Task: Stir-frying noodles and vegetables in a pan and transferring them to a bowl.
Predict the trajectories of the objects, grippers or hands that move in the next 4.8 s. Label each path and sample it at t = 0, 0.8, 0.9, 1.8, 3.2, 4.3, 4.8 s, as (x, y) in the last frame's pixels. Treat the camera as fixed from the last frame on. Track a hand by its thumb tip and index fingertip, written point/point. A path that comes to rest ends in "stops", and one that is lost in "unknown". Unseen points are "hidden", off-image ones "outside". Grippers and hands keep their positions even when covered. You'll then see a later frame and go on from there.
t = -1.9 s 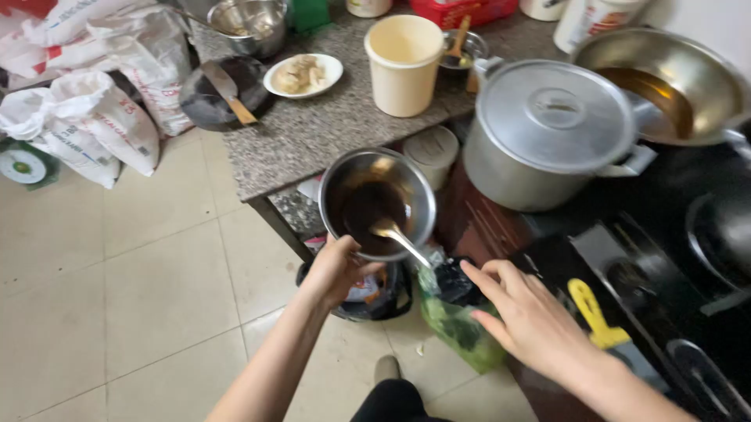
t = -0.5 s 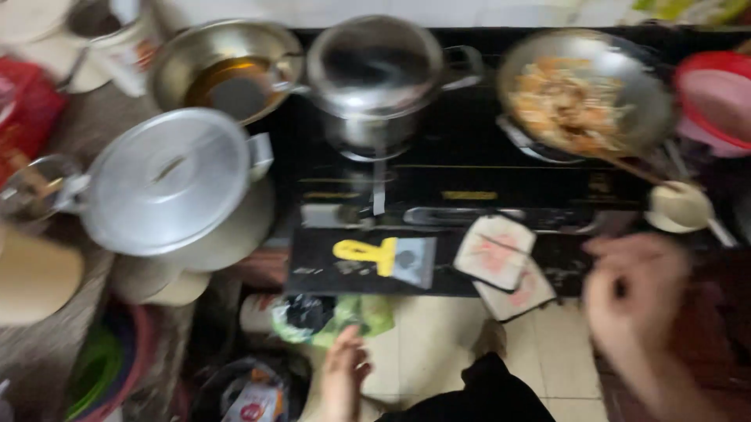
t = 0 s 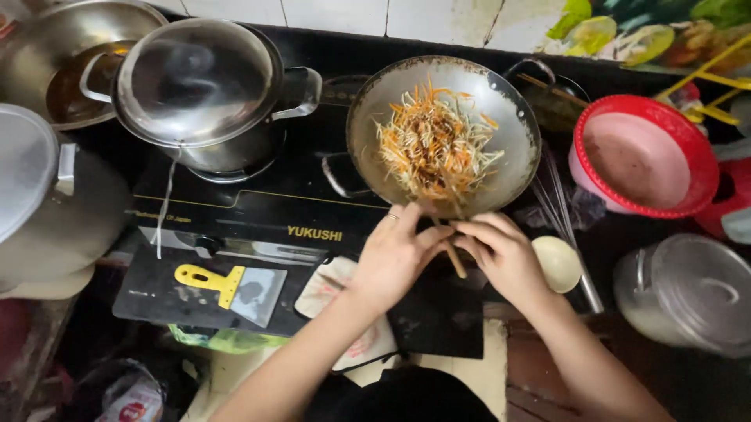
stir-fried noodles and shredded vegetables: (434, 141) (433, 157) (431, 157) (425, 162) (424, 167) (424, 163) (427, 157)
long wooden chopstick: (446, 240) (368, 93) (360, 87) (349, 92) (373, 79) (351, 100) (348, 99)
long wooden chopstick: (462, 218) (551, 112) (572, 104) (534, 128) (514, 102) (522, 131) (549, 107)
left hand: (439, 250)/(451, 218) (377, 93)/(371, 87) (371, 89)/(363, 81) (364, 95)/(357, 88) (376, 76)/(372, 68) (356, 97)/(350, 90) (351, 96)/(347, 88)
right hand: (460, 241)/(460, 221) (558, 100)/(575, 100) (583, 88)/(604, 80) (548, 112)/(567, 107) (522, 87)/(538, 83) (530, 115)/(546, 110) (570, 93)/(587, 90)

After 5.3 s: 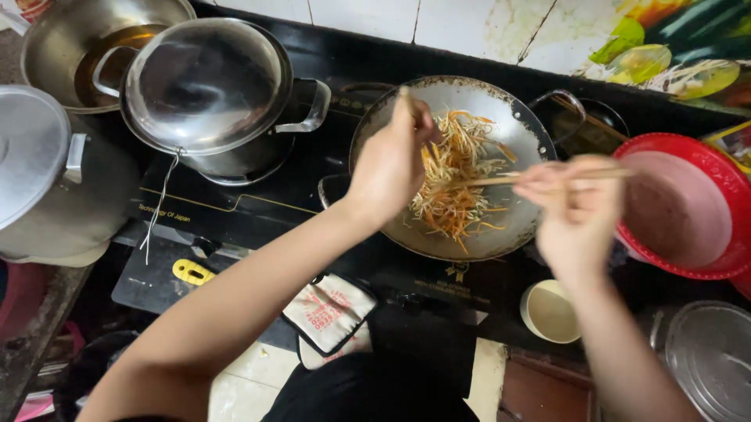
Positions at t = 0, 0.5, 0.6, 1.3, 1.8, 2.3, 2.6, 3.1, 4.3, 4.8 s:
stir-fried noodles and shredded vegetables: (453, 178) (454, 172) (456, 169) (455, 182) (445, 185) (458, 173) (446, 171) (455, 172) (446, 165) (442, 166)
long wooden chopstick: (417, 129) (418, 132) (405, 116) (426, 107) (381, 157) (412, 139) (383, 112) (380, 105) (388, 113) (378, 116)
long wooden chopstick: (536, 178) (501, 162) (534, 146) (583, 160) (548, 178) (556, 143) (577, 164) (527, 146) (575, 155) (575, 137)
left hand: (417, 139)/(417, 104) (422, 136)/(419, 122) (403, 136)/(404, 112) (432, 103)/(427, 97) (381, 168)/(380, 148) (413, 140)/(411, 131) (385, 125)/(381, 85) (383, 129)/(382, 110) (390, 108)/(387, 97) (383, 119)/(380, 105)
right hand: (557, 167)/(573, 163) (527, 150)/(539, 144) (547, 142)/(556, 139) (589, 145)/(605, 144) (555, 162)/(572, 156) (564, 132)/(579, 132) (580, 152)/(593, 141) (535, 136)/(546, 129) (591, 136)/(610, 132) (589, 118)/(609, 121)

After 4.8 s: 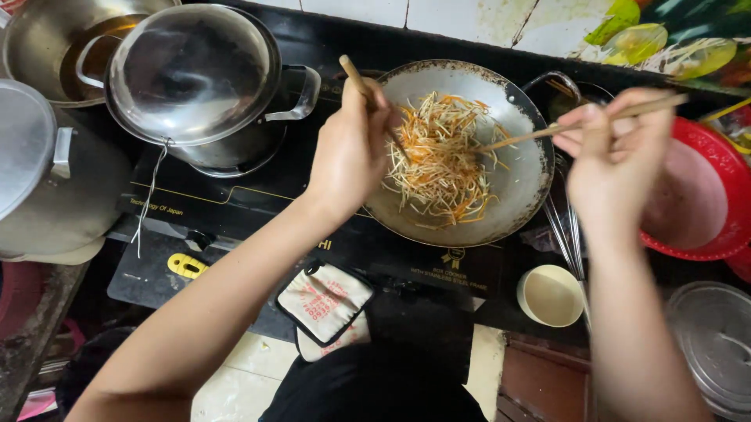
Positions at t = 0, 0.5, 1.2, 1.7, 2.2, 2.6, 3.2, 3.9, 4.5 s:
stir-fried noodles and shredded vegetables: (441, 158) (443, 164) (456, 164) (453, 166) (450, 175) (459, 168) (463, 162) (474, 160) (465, 161)
long wooden chopstick: (375, 109) (385, 115) (405, 117) (409, 106) (409, 115) (417, 126) (395, 95) (425, 112) (392, 93)
long wooden chopstick: (577, 125) (544, 138) (520, 115) (519, 135) (518, 149) (513, 147) (544, 124) (574, 144) (548, 150)
left hand: (381, 112)/(377, 97) (392, 125)/(385, 110) (409, 131)/(404, 116) (406, 134)/(408, 110) (416, 124)/(412, 109) (410, 149)/(413, 124) (395, 110)/(393, 96) (426, 132)/(425, 117) (402, 104)/(395, 92)
right hand: (592, 106)/(611, 107) (547, 131)/(559, 133) (517, 104)/(529, 109) (522, 127)/(532, 121) (516, 132)/(526, 124) (540, 125)/(554, 115) (548, 120)/(559, 112) (576, 132)/(592, 134) (560, 137)/(571, 134)

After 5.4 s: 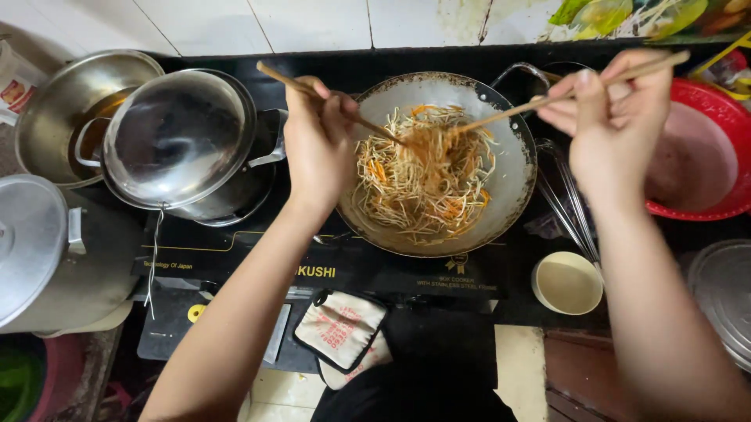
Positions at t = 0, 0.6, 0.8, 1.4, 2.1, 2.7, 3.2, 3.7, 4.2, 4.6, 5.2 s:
stir-fried noodles and shredded vegetables: (425, 170) (422, 172) (420, 171) (411, 167) (399, 162) (375, 147) (375, 147) (383, 141) (365, 145) (355, 146) (377, 159)
long wooden chopstick: (333, 104) (340, 117) (315, 112) (321, 99) (325, 89) (436, 129) (471, 174) (455, 145) (483, 124) (425, 178) (405, 148)
long wooden chopstick: (569, 95) (523, 106) (567, 106) (556, 106) (518, 112) (454, 128) (476, 179) (457, 150) (486, 130) (427, 184) (407, 154)
white pot holder with black trim: (340, 329) (340, 329) (340, 329) (340, 329) (340, 329) (340, 329) (340, 329) (340, 329) (340, 329) (307, 292) (272, 220)
black stove knob: hidden hidden hidden hidden hidden hidden (404, 268) (390, 267) (384, 266) (371, 268) hidden
left hand: (334, 101)/(325, 91) (345, 115)/(339, 109) (325, 118)/(320, 111) (331, 99)/(321, 92) (326, 83)/(318, 76) (412, 169)/(406, 139) (341, 305)/(344, 287) (403, 265)/(403, 291) (406, 277)/(393, 267) (341, 305)/(328, 285) (266, 207)/(286, 208)
right hand: (585, 76)/(606, 73) (531, 90)/(545, 83) (573, 79)/(592, 66) (557, 93)/(572, 85) (532, 99)/(545, 96) (438, 136)/(435, 127) (485, 177)/(469, 180) (456, 145)/(441, 155) (479, 122)/(468, 124) (437, 182)/(426, 193) (409, 152)/(399, 157)

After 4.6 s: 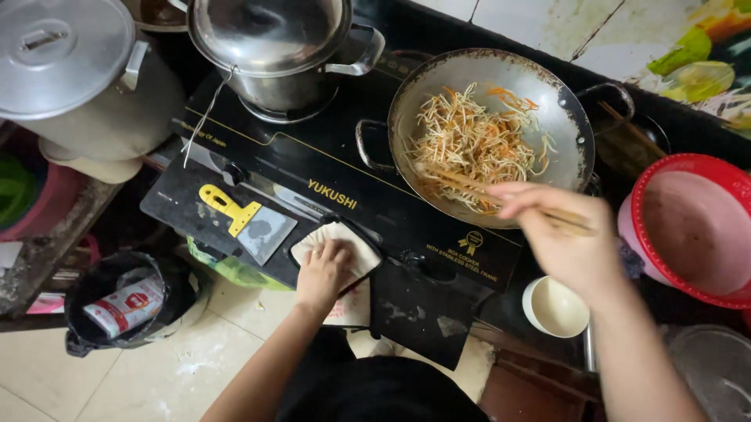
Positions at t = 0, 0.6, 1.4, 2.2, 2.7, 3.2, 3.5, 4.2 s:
two-handled metal wok: (490, 138) (490, 138) (490, 138) (442, 152) (203, 281) outside outside outside
stir-fried noodles and shredded vegetables: (475, 143) (475, 161) (501, 178) (439, 170) (249, 269) outside outside outside
long wooden chopstick: (505, 198) (493, 159) (608, 141) (567, 213) (315, 277) outside outside outside
long wooden chopstick: (505, 205) (492, 165) (605, 150) (567, 219) (317, 273) outside outside outside
white pot holder with black trim: (337, 254) (357, 180) (380, 170) (332, 206) outside outside outside outside
left hand: (347, 275)/(344, 251) (328, 156)/(343, 164) (355, 157)/(365, 145) (331, 193)/(331, 185) (161, 383)/(160, 364) outside outside outside
right hand: (514, 206)/(500, 213) (494, 164)/(483, 165) (596, 132)/(595, 124) (563, 216)/(548, 204) (319, 285)/(290, 293) outside outside outside

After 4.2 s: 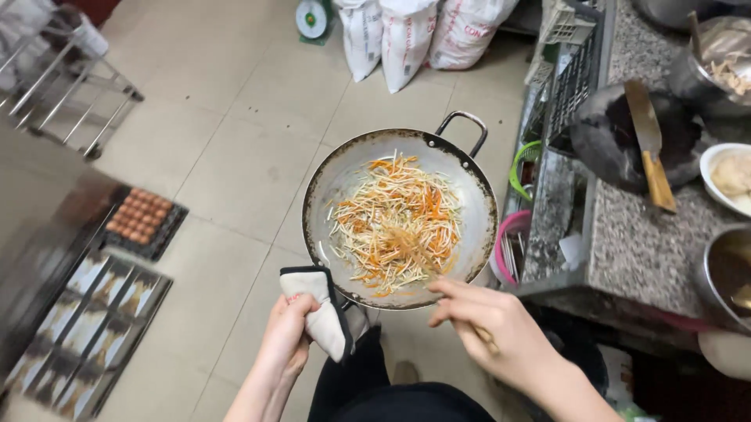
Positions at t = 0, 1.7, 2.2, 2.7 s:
two-handled metal wok: (400, 218) hidden hidden outside
stir-fried noodles and shredded vegetables: (394, 220) hidden hidden (572, 15)
long wooden chopstick: (444, 292) hidden hidden (527, 43)
long wooden chopstick: (448, 290) hidden hidden (533, 51)
white pot holder with black trim: (317, 309) hidden hidden outside
right hand: (456, 319)/(441, 316) (637, 29)/(659, 51) outside (617, 63)/(621, 64)

